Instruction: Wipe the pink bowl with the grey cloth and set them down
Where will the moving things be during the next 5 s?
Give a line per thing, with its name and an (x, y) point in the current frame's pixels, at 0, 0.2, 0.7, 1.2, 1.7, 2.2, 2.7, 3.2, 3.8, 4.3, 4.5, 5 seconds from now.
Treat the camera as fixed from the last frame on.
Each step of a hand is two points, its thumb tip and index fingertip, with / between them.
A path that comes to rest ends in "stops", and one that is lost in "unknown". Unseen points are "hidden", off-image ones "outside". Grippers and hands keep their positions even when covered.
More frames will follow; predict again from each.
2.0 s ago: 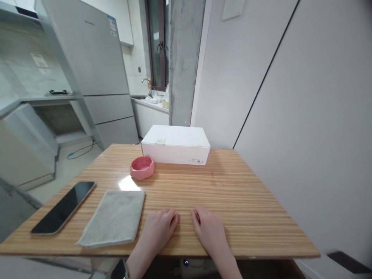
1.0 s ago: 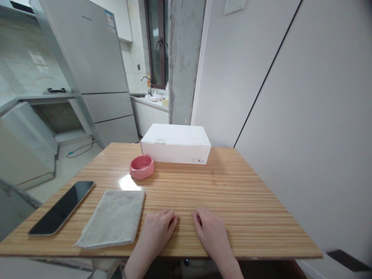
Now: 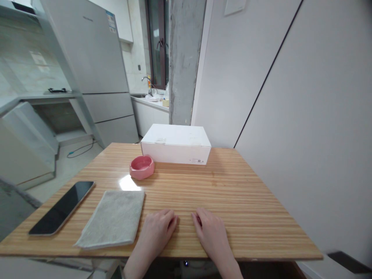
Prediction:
pink bowl: (142, 167) (142, 167) (142, 167) (146, 166) (180, 170) (179, 170) (179, 170) (179, 170) (182, 171) (187, 182) (182, 188) (182, 175)
grey cloth: (115, 219) (115, 219) (115, 219) (115, 219) (115, 219) (115, 219) (156, 215) (207, 232) (211, 170) (197, 166) (189, 168) (193, 169)
left hand: (174, 216)/(172, 225) (174, 215)/(173, 224) (163, 183)/(159, 175) (155, 166)/(142, 154) (187, 172)/(177, 155) (152, 210)/(145, 202) (168, 213)/(173, 208) (200, 197)/(198, 185) (189, 183)/(177, 161) (178, 168)/(188, 171) (179, 173)/(185, 172) (185, 180)/(178, 168)
right hand: (195, 214)/(197, 223) (195, 213)/(197, 223) (194, 215)/(198, 227) (195, 213)/(197, 225) (197, 214)/(197, 225) (196, 215)/(197, 225) (207, 212)/(190, 216) (209, 212)/(201, 212) (214, 170)/(212, 167) (200, 177)/(194, 169) (192, 191)/(182, 178) (187, 183)/(181, 172)

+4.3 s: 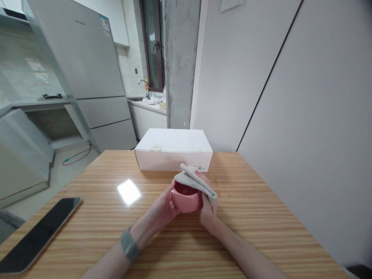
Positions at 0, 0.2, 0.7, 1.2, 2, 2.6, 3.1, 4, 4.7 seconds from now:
pink bowl: (187, 196) (181, 204) (180, 189) (173, 213) (171, 216) (183, 200) (176, 211) (177, 211) (176, 214)
grey cloth: (197, 184) (187, 189) (192, 188) (184, 210) (182, 214) (193, 199) (186, 209) (185, 211) (185, 213)
left hand: (176, 180)/(188, 181) (177, 186)/(184, 184) (184, 196)/(176, 179) (176, 183)/(181, 180) (174, 183)/(185, 193) (179, 191)/(185, 188) (178, 188)/(188, 191) stops
right hand: (202, 190)/(194, 181) (192, 209)/(180, 193) (186, 199)/(179, 185) (183, 226)/(171, 214) (180, 231)/(171, 218) (193, 216)/(182, 204) (187, 225)/(179, 214) (187, 228)/(178, 216) (186, 230)/(176, 219)

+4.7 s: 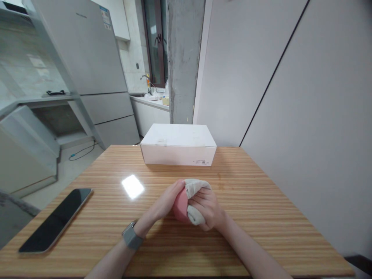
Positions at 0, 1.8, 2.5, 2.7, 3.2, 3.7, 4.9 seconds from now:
pink bowl: (183, 204) hidden (184, 195) (184, 199) (190, 192) (193, 185) (185, 196)
grey cloth: (195, 199) (198, 195) (199, 195) (197, 196) (205, 189) (208, 183) (198, 191)
right hand: (193, 218)/(183, 208) (196, 215)/(185, 204) (195, 214)/(185, 201) (193, 215)/(183, 203) (198, 204)/(190, 198) (203, 193)/(196, 194) (195, 204)/(187, 205)

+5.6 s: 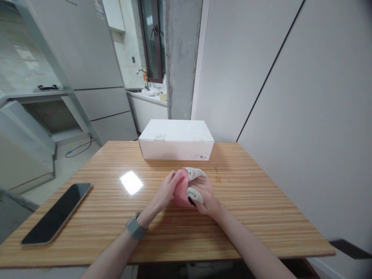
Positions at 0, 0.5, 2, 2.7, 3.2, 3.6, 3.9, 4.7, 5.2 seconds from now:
pink bowl: (183, 188) (193, 175) (189, 180) (183, 180) (185, 181) (191, 181) (189, 178) (189, 178) (188, 175)
grey cloth: (196, 184) (208, 170) (197, 164) (194, 170) (196, 169) (198, 166) (200, 164) (199, 161) (185, 186)
left hand: (181, 172)/(185, 176) (192, 184)/(191, 170) (181, 169)/(188, 172) (172, 163)/(184, 170) (179, 168)/(185, 170) (180, 171)/(188, 173) (180, 171)/(185, 173) (197, 197)/(183, 161) (194, 193)/(178, 156)
right hand: (192, 195)/(186, 197) (204, 174)/(199, 182) (202, 166)/(197, 163) (193, 173)/(191, 170) (202, 169)/(193, 167) unknown

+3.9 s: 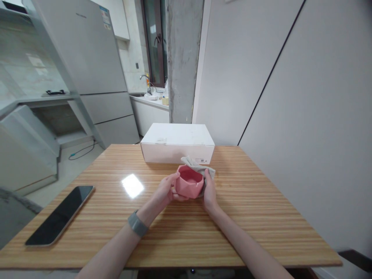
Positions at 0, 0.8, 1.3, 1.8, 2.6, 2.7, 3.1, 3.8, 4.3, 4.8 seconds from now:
pink bowl: (189, 182) (189, 182) (188, 178) (190, 181) (185, 177) (187, 180) (179, 172) (194, 180) (235, 175) (237, 174)
grey cloth: (200, 168) (199, 165) (185, 190) (192, 161) (200, 174) (202, 173) (197, 191) (257, 221) (261, 219) (261, 219)
left hand: (180, 174)/(185, 177) (196, 201)/(183, 165) (194, 197)/(179, 160) (197, 196)/(182, 167) (193, 192)/(176, 163) (195, 196)/(180, 166) (187, 182)/(171, 164) (198, 185)/(186, 170) (245, 189)/(229, 164) (248, 188)/(225, 162)
right hand: (205, 169)/(196, 168) (207, 167)/(195, 168) (196, 172)/(184, 172) (203, 168)/(189, 167) (207, 167)/(194, 165) (208, 167)/(195, 166) (210, 177)/(197, 176) (244, 245)/(237, 214) (255, 250)/(244, 216) (255, 245)/(244, 215)

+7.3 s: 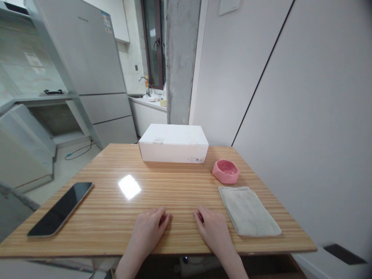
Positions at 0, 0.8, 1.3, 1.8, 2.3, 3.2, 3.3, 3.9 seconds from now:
pink bowl: (226, 171) (226, 171) (227, 174) (156, 168) (153, 168) (147, 168) stops
grey cloth: (248, 211) (248, 211) (248, 211) (248, 211) (248, 211) (145, 216) (136, 215) (124, 215)
left hand: (167, 213)/(163, 222) (233, 186)/(228, 174) (239, 177)/(224, 159) (165, 171)/(153, 156) unknown
right hand: (197, 212)/(199, 220) (200, 213)/(201, 221) (200, 213)/(199, 217) (199, 211)/(200, 220) (229, 224)/(230, 217) (215, 237)/(212, 226) (216, 236)/(213, 226) (196, 210)/(196, 217)

